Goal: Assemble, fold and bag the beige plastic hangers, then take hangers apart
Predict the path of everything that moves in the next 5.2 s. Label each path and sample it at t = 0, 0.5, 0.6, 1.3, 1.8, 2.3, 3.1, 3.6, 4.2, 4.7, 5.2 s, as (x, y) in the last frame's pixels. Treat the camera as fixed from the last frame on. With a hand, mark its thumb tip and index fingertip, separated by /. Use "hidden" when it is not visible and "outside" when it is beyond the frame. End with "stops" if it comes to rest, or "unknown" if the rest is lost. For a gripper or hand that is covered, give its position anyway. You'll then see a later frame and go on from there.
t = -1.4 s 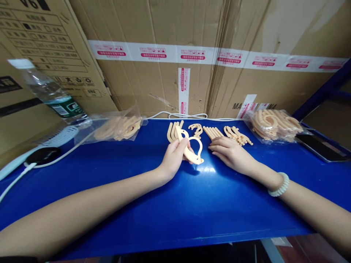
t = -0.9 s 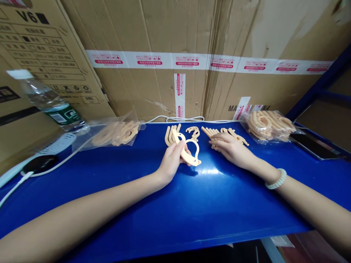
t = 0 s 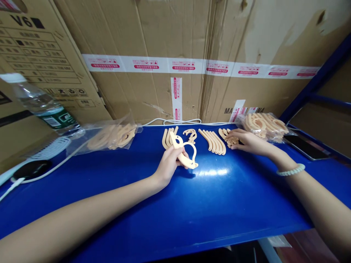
beige plastic hanger arm: (181, 156) (184, 150) (186, 149) (191, 151) (187, 150) (188, 161) (186, 165) (181, 164) (179, 166) (177, 162) (180, 161)
beige plastic hanger hook: (194, 148) (198, 146) (201, 145) (208, 173) (199, 174) (184, 177) (182, 185) (184, 178) (195, 160) (193, 155) (202, 150)
small beige hanger clip: hidden hidden hidden (200, 157) (209, 144) (205, 161) (204, 164) (202, 156) (231, 133) hidden hidden
left hand: (186, 147)/(184, 152) (191, 150)/(189, 148) (193, 149)/(193, 145) (191, 157)/(193, 153) (186, 155)/(190, 148) (189, 162)/(190, 161) (191, 165)/(183, 169) (187, 156)/(188, 163) (182, 150)/(181, 148) (179, 146)/(177, 145) (176, 145)/(169, 138)
right hand: (230, 145)/(225, 139) (214, 149)/(208, 142) (209, 149)/(203, 138) (203, 148)/(204, 152) (207, 145)/(208, 146) (199, 161)/(203, 170) (196, 167)/(207, 177) (201, 159)/(202, 164) (235, 133)/(227, 135) (221, 141)/(212, 135) (195, 175)/(194, 169)

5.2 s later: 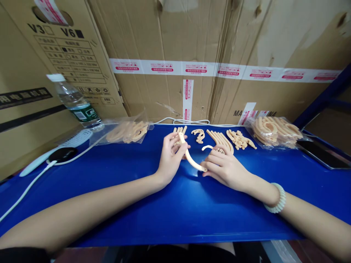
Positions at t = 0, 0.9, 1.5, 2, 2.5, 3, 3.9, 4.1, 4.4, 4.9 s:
beige plastic hanger arm: (189, 157) (188, 157) (183, 155) (172, 139) (174, 138) (175, 135) stops
beige plastic hanger hook: (211, 148) (216, 150) (223, 151) (222, 150) (222, 149) (199, 133) stops
left hand: (186, 142)/(179, 135) (202, 166)/(197, 168) (196, 159)/(197, 162) (176, 147)/(178, 145) (173, 145)/(172, 145) (177, 146)/(176, 145) (186, 156)/(191, 142) (186, 156)/(192, 143) stops
right hand: (203, 172)/(202, 166) (204, 169)/(205, 166) (212, 154)/(213, 152) (213, 153)/(213, 151) (214, 151)/(212, 149) (200, 139)/(198, 139) (235, 144)/(227, 136) (237, 140)/(230, 133) (225, 154)/(220, 136) (212, 153)/(207, 138)

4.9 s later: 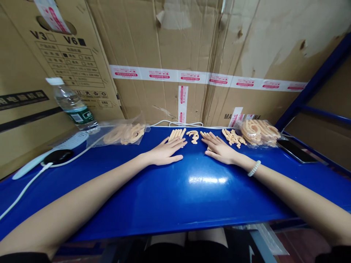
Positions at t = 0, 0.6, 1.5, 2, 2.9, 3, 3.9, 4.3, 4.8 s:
left hand: (183, 157)/(187, 143) (186, 147)/(187, 139) (183, 140)/(184, 138) (182, 136)/(183, 137) (182, 136)/(183, 137) (181, 136)/(182, 137) (171, 138)/(177, 132) (166, 147)/(173, 141) (169, 149)/(176, 142)
right hand: (205, 152)/(200, 139) (204, 143)/(201, 135) (220, 141)/(216, 130) (226, 141)/(223, 131) (224, 138)/(222, 131) (224, 138)/(223, 131) (226, 134)/(222, 133) (205, 138)/(200, 136) (199, 153)/(195, 154)

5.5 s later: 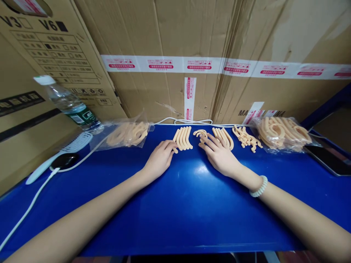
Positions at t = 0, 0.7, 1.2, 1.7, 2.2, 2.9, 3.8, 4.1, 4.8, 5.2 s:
beige plastic hanger arm: (175, 138) (174, 137) (196, 153) (181, 154) (179, 166) (178, 169) (179, 161) (182, 159) (178, 158) (178, 157)
beige plastic hanger hook: (202, 133) (205, 133) (210, 152) (229, 147) (210, 152) (207, 152) (210, 155) (208, 155) (202, 151) (202, 153)
beige plastic hanger arm: (215, 134) (215, 134) (215, 134) (215, 134) (215, 134) (215, 134) (215, 134) (215, 134) (215, 140) (223, 136)
left hand: (172, 150)/(178, 148) (175, 148)/(178, 150) (195, 168)/(195, 160) (198, 165)/(189, 163) (199, 173)/(189, 175) (198, 174)/(190, 178) (198, 173)/(191, 162) (201, 177)/(194, 168) (199, 173)/(194, 165) (199, 173)/(192, 164)
right hand: (208, 152)/(199, 145) (216, 145)/(206, 136) (218, 150)/(219, 146) (210, 158)/(211, 151) (205, 165)/(204, 167) (203, 168)/(203, 170) (199, 170)/(201, 171) (200, 169)/(200, 169) (216, 146)/(213, 148) (240, 137)/(234, 137)

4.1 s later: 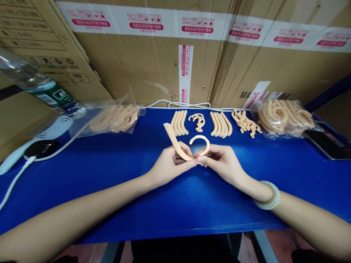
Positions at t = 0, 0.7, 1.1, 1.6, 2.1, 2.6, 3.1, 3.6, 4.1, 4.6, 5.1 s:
beige plastic hanger arm: (177, 145) (173, 144) (173, 143) (172, 142) (176, 149) (177, 147) (177, 147) (165, 138) (183, 153) (188, 146) (187, 141)
beige plastic hanger hook: (206, 141) (200, 137) (199, 138) (194, 141) (190, 146) (187, 150) (193, 148) (189, 131) (206, 136) (203, 131) (203, 126)
beige plastic hanger arm: (214, 124) (214, 125) (223, 120) (213, 133) (208, 140) (210, 141) (209, 141) (219, 150) (221, 154) (220, 146) (220, 140)
left hand: (198, 164)/(190, 155) (196, 159)/(190, 151) (196, 159)/(188, 150) (195, 161)/(185, 147) (195, 169)/(187, 155) (196, 168)/(189, 157) (197, 168)/(190, 161) (188, 152)/(181, 148) (177, 152)/(173, 150) (176, 146)/(178, 148) (175, 143)/(182, 143)
right hand: (196, 156)/(196, 155) (214, 131)/(211, 133) (245, 119)/(238, 119) (207, 152)/(205, 139) (202, 157)/(200, 149) (201, 158)/(200, 154) (200, 162)/(204, 159) (219, 156)/(218, 149) (232, 154)/(233, 153) (233, 145)/(235, 146) (234, 139)/(234, 139)

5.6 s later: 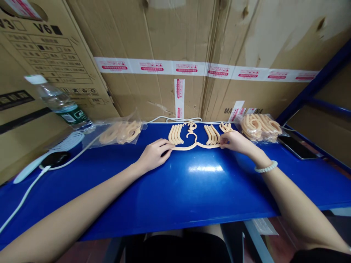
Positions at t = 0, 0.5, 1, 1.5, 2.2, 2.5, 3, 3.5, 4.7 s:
left hand: (171, 149)/(176, 149) (167, 144)/(170, 145) (168, 147)/(170, 148) (169, 147)/(170, 149) (169, 145)/(169, 146) (168, 145)/(169, 147) (165, 144)/(168, 144) (165, 144)/(168, 143) (161, 145)/(174, 140)
right hand: (222, 146)/(221, 145) (228, 143)/(225, 143) (224, 145)/(224, 146) (223, 143)/(224, 146) (222, 142)/(224, 143) (222, 142)/(224, 144) (225, 146)/(229, 148) stops

